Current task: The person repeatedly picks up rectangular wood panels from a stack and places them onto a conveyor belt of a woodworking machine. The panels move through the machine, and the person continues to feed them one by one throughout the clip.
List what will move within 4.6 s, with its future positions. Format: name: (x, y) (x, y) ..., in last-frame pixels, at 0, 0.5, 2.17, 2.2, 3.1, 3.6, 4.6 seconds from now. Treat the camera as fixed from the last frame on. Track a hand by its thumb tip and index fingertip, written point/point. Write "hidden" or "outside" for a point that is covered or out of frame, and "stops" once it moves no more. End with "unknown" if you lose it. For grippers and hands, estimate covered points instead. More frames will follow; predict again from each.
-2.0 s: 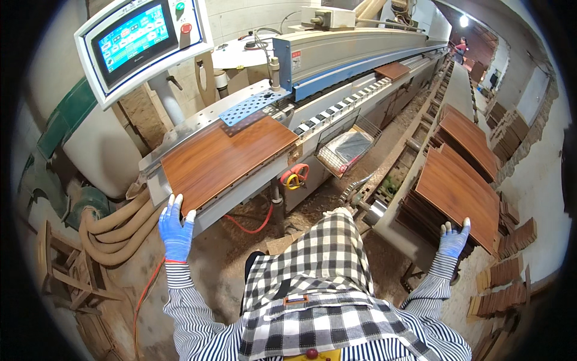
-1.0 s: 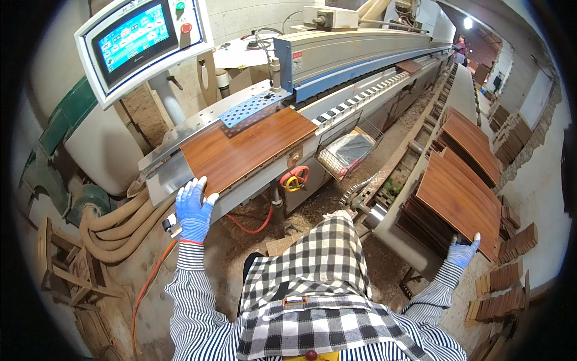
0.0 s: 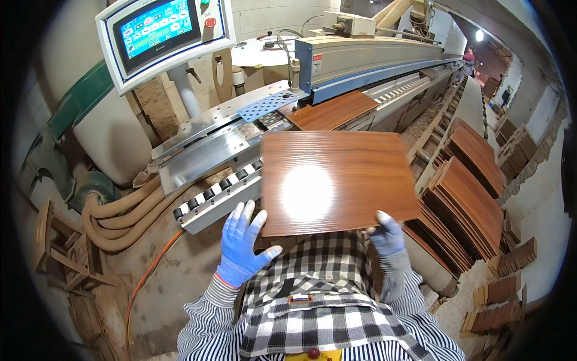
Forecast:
brown wood panel: (335, 181) (237, 169) (240, 154) (240, 154) (247, 152) (276, 138) (387, 87)
brown wood panel: (471, 200) (471, 200) (471, 201) (471, 202) (462, 207) (462, 208) (270, 183)
left hand: (278, 246)/(261, 211) (217, 224)/(197, 206) (214, 200)/(194, 185) (213, 200)/(193, 185) (204, 205)/(194, 190) (241, 183)/(230, 166) (240, 245)/(221, 218)
right hand: (383, 213)/(376, 208) (317, 191)/(307, 180) (473, 223)/(465, 226) (471, 223)/(463, 227) (479, 239)/(471, 238) (480, 244)/(474, 243) (323, 190)/(318, 192)

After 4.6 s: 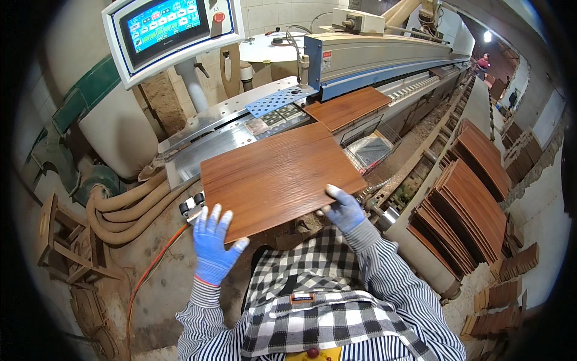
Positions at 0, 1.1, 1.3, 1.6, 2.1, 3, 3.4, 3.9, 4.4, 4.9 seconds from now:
brown wood panel: (279, 179) (250, 150) (248, 149) (249, 150) (249, 150) (256, 147) (275, 139) (308, 124) (416, 80) (416, 80)
brown wood panel: (475, 200) (480, 203) (481, 203) (480, 204) (470, 204) (463, 209) (462, 209) (452, 208) (345, 177) (251, 162)
left hand: (246, 240)/(228, 212) (222, 194)/(202, 177) (223, 194)/(202, 177) (222, 195)/(202, 178) (221, 195)/(201, 179) (209, 199)/(198, 182) (234, 185)/(221, 167) (272, 170)/(265, 149) (278, 237)/(260, 203) (224, 214)/(205, 195)
right hand: (331, 187)/(327, 189) (449, 198)/(450, 193) (452, 209)/(452, 205) (468, 214)/(460, 218) (462, 220)/(452, 226) (477, 240)/(467, 241) (482, 242)/(473, 241) (468, 243)/(466, 245) (385, 211)/(378, 208) (326, 187)/(318, 174)

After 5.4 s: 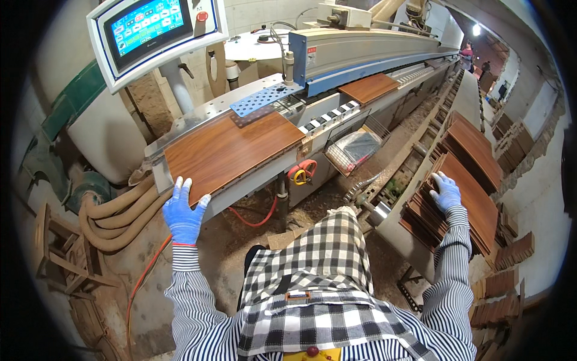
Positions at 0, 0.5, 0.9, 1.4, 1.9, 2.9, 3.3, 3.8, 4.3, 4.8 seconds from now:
brown wood panel: (233, 152) (232, 151) (232, 151) (234, 150) (237, 151) (278, 131) (406, 72) stops
brown wood panel: (469, 194) (470, 196) (468, 198) (459, 201) (453, 203) (454, 204) (424, 191) (278, 180) (231, 156) (233, 151)
left hand: (206, 198)/(187, 182) (207, 199)/(186, 183) (206, 198)/(185, 183) (200, 201)/(182, 186) (193, 207)/(180, 191) (246, 171)/(235, 154) (260, 183)/(253, 164) (246, 244)/(225, 216) (208, 203)/(188, 186) (210, 197)/(188, 180)
right hand: (432, 193)/(435, 174) (435, 206)/(437, 199) (466, 213)/(455, 218) (459, 225)/(451, 225) (463, 231)/(455, 231) (471, 239)/(467, 240) (448, 235)/(447, 230) (331, 194)/(324, 193) (359, 184)/(360, 167) (434, 193)/(432, 182)

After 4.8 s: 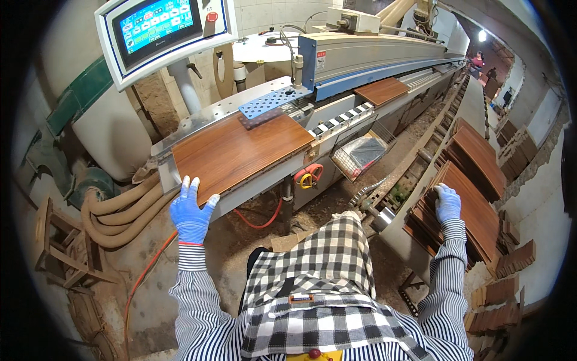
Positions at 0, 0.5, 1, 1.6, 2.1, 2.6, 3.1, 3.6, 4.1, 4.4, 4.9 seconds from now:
brown wood panel: (242, 153) (241, 151) (242, 152) (248, 154) (257, 150) (282, 138) (396, 82) stops
brown wood panel: (469, 203) (469, 207) (461, 209) (455, 211) (455, 212) (455, 214) (427, 197) (279, 183) (241, 154) stops
left hand: (216, 198)/(194, 181) (216, 198)/(194, 181) (215, 199)/(193, 181) (198, 207)/(187, 191) (203, 204)/(191, 187) (240, 182)/(227, 162) (268, 191)/(257, 165) (246, 244)/(227, 217) (215, 200)/(197, 183) (219, 195)/(198, 179) (212, 201)/(188, 183)
right hand: (439, 200)/(437, 188) (439, 222)/(437, 222) (459, 228)/(452, 229) (465, 238)/(455, 238) (474, 247)/(464, 242) (475, 250)/(469, 248) (453, 241)/(452, 237) (333, 192)/(325, 193) (390, 188)/(391, 175) (435, 201)/(435, 184) (426, 220)/(428, 209)

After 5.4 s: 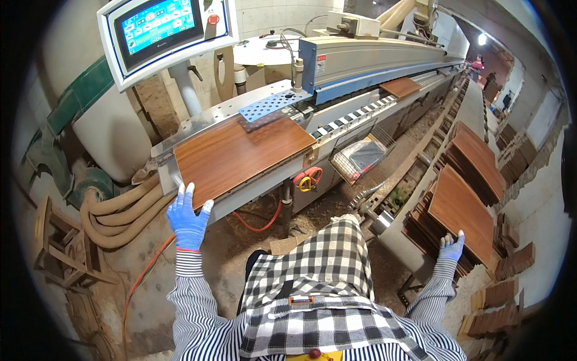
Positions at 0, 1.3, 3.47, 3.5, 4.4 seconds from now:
brown wood panel: (243, 157) (237, 154) (374, 98) stops
brown wood panel: (463, 211) (452, 209) (239, 158) stops
left hand: (209, 203)/(190, 185) (212, 202)/(201, 184) (206, 204)/(189, 185) (207, 203)/(188, 185) (208, 204)/(184, 187)
right hand: (461, 231)/(454, 232) (451, 243)/(463, 238) (398, 197)/(401, 180) (406, 198)/(409, 181) (450, 219)/(441, 223)

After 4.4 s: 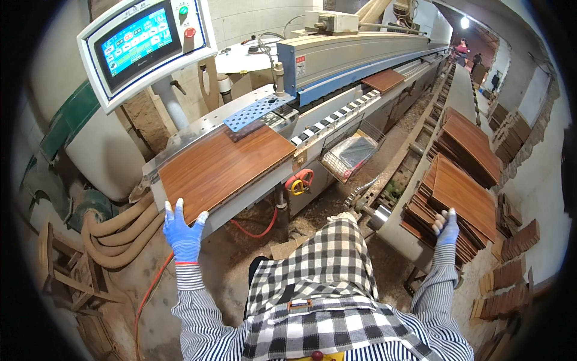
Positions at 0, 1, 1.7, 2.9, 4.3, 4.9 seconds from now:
brown wood panel: (225, 167) (240, 166) (252, 153) (404, 90) stops
brown wood panel: (464, 194) (445, 206) (443, 203) (281, 194) (235, 163) (235, 162)
left hand: (203, 216)/(177, 201) (183, 225)/(174, 209) (213, 206)/(200, 189) (252, 258)/(231, 230) (199, 210)/(182, 197) (201, 209)/(184, 195)
right hand: (449, 207)/(440, 212) (457, 233)/(452, 232) (468, 236)/(459, 237) (336, 206)/(328, 206) (426, 203)/(425, 196) (452, 218)/(445, 220)

